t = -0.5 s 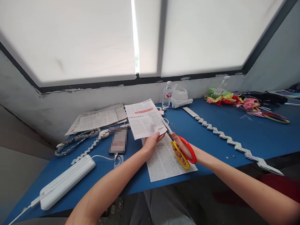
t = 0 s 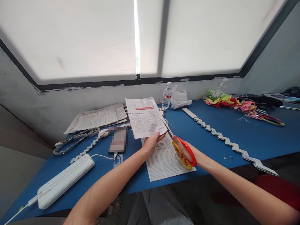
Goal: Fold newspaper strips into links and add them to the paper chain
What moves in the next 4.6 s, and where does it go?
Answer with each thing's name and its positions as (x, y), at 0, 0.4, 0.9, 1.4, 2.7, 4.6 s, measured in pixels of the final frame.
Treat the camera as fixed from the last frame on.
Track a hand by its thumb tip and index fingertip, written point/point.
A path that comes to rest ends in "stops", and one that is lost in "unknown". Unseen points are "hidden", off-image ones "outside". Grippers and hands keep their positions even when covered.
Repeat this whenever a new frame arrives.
red and yellow scissors: (180, 147) (181, 144) (181, 144) (182, 143) (182, 140) hidden
newspaper sheet with red headline: (145, 118) (149, 117) (150, 117) (155, 116) (157, 125) (161, 135)
left hand: (161, 132)/(157, 124) (164, 134)/(165, 126) (166, 134)/(168, 128) (169, 135)/(173, 135) (177, 146)/(180, 149) (177, 155)/(182, 160)
right hand: (168, 136)/(175, 149) (172, 132)/(175, 147) (174, 131)/(176, 146) (175, 132)/(178, 146) (178, 126)/(175, 143) unknown

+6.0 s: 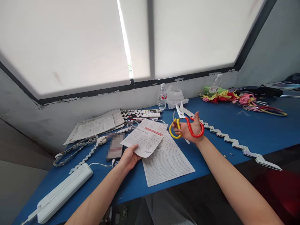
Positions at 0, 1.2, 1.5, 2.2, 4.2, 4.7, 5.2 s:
red and yellow scissors: (185, 123) (175, 130) (169, 133) (169, 137) (171, 160) stops
newspaper sheet with red headline: (145, 137) (128, 133) (129, 147) (136, 141) (127, 136) stops
left hand: (138, 145)/(139, 140) (160, 124)/(161, 128) (157, 137)/(162, 133) (151, 141)/(152, 138) (143, 129)/(149, 135) stops
right hand: (198, 111)/(181, 123) (163, 132)/(165, 134) (157, 137)/(164, 136) (157, 141)/(163, 140) (166, 158)/(164, 165) (165, 157)/(166, 165) (162, 156)/(167, 166)

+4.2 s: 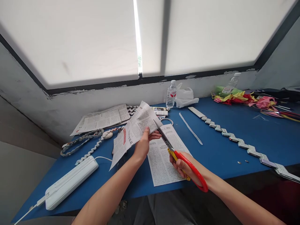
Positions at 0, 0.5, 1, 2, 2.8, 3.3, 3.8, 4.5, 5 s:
red and yellow scissors: (180, 161) (181, 160) (179, 161) (179, 162) (180, 159) (182, 153) (185, 147) (189, 148) (191, 148)
newspaper sheet with red headline: (134, 131) (134, 131) (133, 132) (131, 132) (135, 132) (139, 136) (144, 132) (158, 137) (156, 143)
left hand: (151, 125)/(158, 132) (149, 125)/(157, 131) (149, 126)/(156, 132) (156, 129)/(164, 140) (163, 133)/(170, 147) (171, 141)/(178, 161) (174, 143)/(179, 159) (162, 117)/(163, 113) (171, 116)/(169, 121)
right hand: (177, 159)/(172, 165) (175, 157)/(174, 165) (172, 156)/(175, 166) (177, 152)/(171, 167) (178, 149)/(171, 163) unknown

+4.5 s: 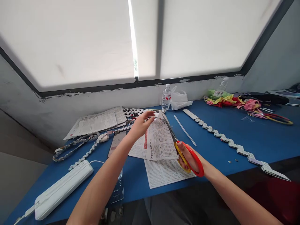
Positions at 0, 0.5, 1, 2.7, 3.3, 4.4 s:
red and yellow scissors: (183, 150) (183, 149) (185, 150) (185, 145) (186, 134) (184, 132)
newspaper sheet with red headline: (154, 140) (152, 145) (150, 144) (151, 147) (155, 156) (158, 164)
short paper offcut: hidden (171, 120) (171, 120) (171, 120) (171, 120) (145, 133)
left hand: (157, 121)/(158, 116) (166, 119)/(164, 124) (165, 121)/(161, 128) (166, 125)/(161, 132) (187, 149)/(184, 137) (183, 193)/(180, 179)
right hand: (178, 141)/(179, 159) (186, 147)/(180, 158) (190, 157)/(179, 160) (180, 139)/(185, 154) (183, 135)/(187, 136) (148, 130)/(148, 131)

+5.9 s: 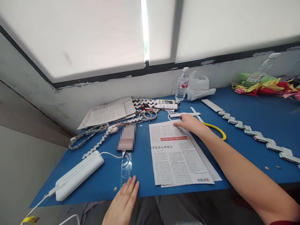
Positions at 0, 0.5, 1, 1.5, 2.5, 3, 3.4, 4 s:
newspaper sheet with red headline: (177, 154) (176, 151) (176, 151) (176, 151) (176, 151) (179, 147) stops
clear plastic ruler: (127, 170) (127, 174) (135, 163) (147, 146) (162, 147) stops
left hand: (130, 203)/(141, 184) (125, 196)/(132, 181) unknown
right hand: (174, 124)/(179, 121) (129, 156)/(137, 135) (123, 151)/(134, 132) (147, 136)/(146, 132) (173, 125)/(173, 124) (174, 124)/(173, 122) (174, 124)/(174, 122) (172, 130)/(169, 129)

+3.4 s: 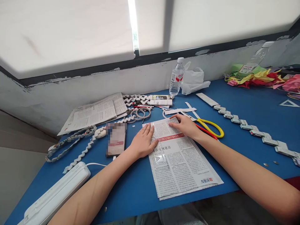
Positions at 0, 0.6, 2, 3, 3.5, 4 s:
newspaper sheet with red headline: (180, 158) (179, 160) (183, 168) (166, 165) outside outside
clear plastic ruler: (158, 153) (159, 154) (166, 177) (169, 181) (164, 171) (166, 176)
left hand: (158, 140)/(154, 127) (159, 140)/(154, 127) (168, 162)/(160, 141) (167, 164)/(165, 145) (167, 164)/(160, 142) (164, 164)/(157, 143)
right hand: (169, 123)/(169, 120) (167, 130)/(165, 130) (176, 139)/(173, 136) (178, 163)/(170, 161) outside outside

